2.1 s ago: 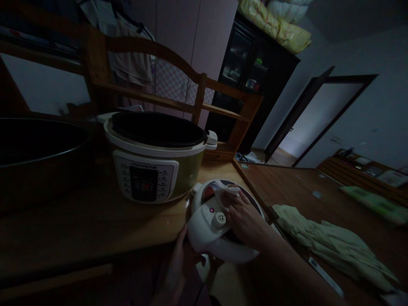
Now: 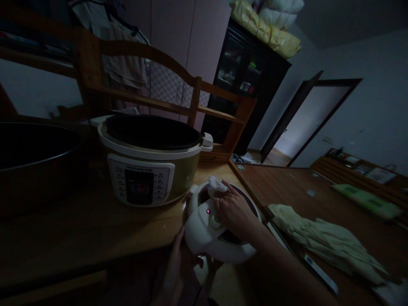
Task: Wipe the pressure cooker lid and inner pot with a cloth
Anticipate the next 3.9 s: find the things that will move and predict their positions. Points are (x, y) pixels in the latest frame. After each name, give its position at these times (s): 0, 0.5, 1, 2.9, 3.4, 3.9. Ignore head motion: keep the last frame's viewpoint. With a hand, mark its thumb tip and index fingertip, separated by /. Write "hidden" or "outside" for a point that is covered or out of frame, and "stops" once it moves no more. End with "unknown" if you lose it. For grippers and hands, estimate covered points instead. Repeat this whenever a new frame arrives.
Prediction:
small white wiping cloth: (217, 186) (218, 191) (225, 199) (207, 199) (202, 215) (213, 236)
left hand: (187, 228)/(200, 230) (188, 229)/(203, 231) (189, 229)/(202, 231) (192, 234)/(197, 225) unknown
right hand: (216, 202)/(218, 212) (220, 209)/(222, 220) (228, 220)/(229, 232) (202, 218)/(201, 221) (200, 245)/(195, 245) (216, 270)/(202, 260)

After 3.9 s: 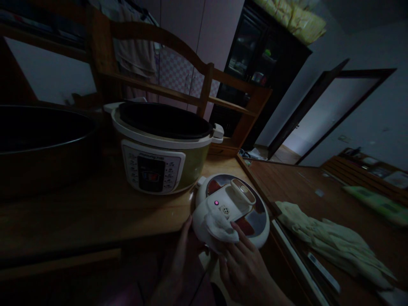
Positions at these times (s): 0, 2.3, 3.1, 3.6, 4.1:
small white wiping cloth: (221, 227) (231, 237) (248, 213) (262, 210) (264, 205)
right hand: (223, 259)/(210, 248) (245, 264)/(227, 252) (244, 236)/(235, 214) (262, 225)/(251, 216) (261, 216)/(252, 219)

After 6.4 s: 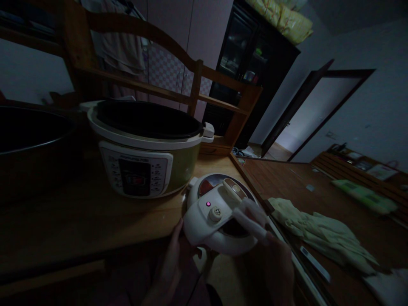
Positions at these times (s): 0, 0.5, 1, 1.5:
small white wiping cloth: (251, 218) (251, 189) (256, 203) (241, 184)
right hand: (271, 236)/(256, 230) (256, 198)/(250, 207) (269, 209)/(260, 216) (243, 186)/(241, 192)

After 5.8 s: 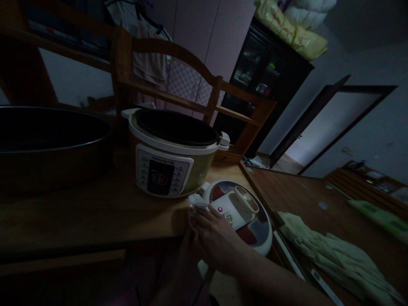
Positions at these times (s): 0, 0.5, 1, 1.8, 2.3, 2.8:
small white wiping cloth: (197, 205) (213, 229) (255, 186) (255, 200) (278, 224) hidden
right hand: (195, 235)/(191, 230) (221, 260)/(209, 261) (260, 196)/(248, 188) (265, 222)/(249, 214) (268, 200)/(269, 195) (236, 198)/(241, 194)

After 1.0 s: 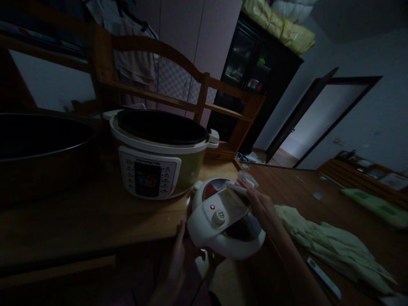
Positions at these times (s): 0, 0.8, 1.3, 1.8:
small white wiping cloth: (245, 181) (246, 195) (270, 217) hidden
left hand: (187, 221)/(208, 233) (188, 222)/(209, 233) (192, 223)/(208, 232) (198, 240)/(210, 240)
right hand: (251, 191)/(239, 184) (256, 216)/(241, 210) (260, 194)/(261, 189) (229, 195)/(234, 190)

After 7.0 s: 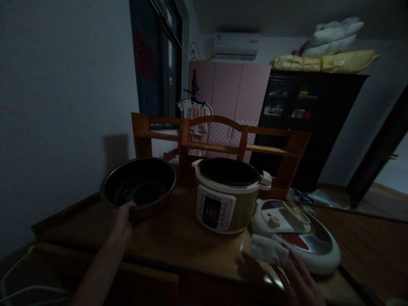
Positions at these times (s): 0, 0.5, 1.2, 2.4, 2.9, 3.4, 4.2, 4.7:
small white wiping cloth: (268, 251) (256, 253) (172, 213) (176, 211) (166, 231) (185, 223) (166, 218) (163, 219)
dark metal inner pot: (141, 192) (133, 197) (133, 213) (152, 212) (156, 212) (157, 214) (158, 213) hidden
right hand: (282, 280)/(281, 265) (271, 271)/(267, 249) (167, 229)/(159, 219) (166, 233)/(161, 231) (161, 251)/(154, 251) (176, 245)/(168, 237) (171, 225)/(167, 222) (169, 197)/(168, 204)

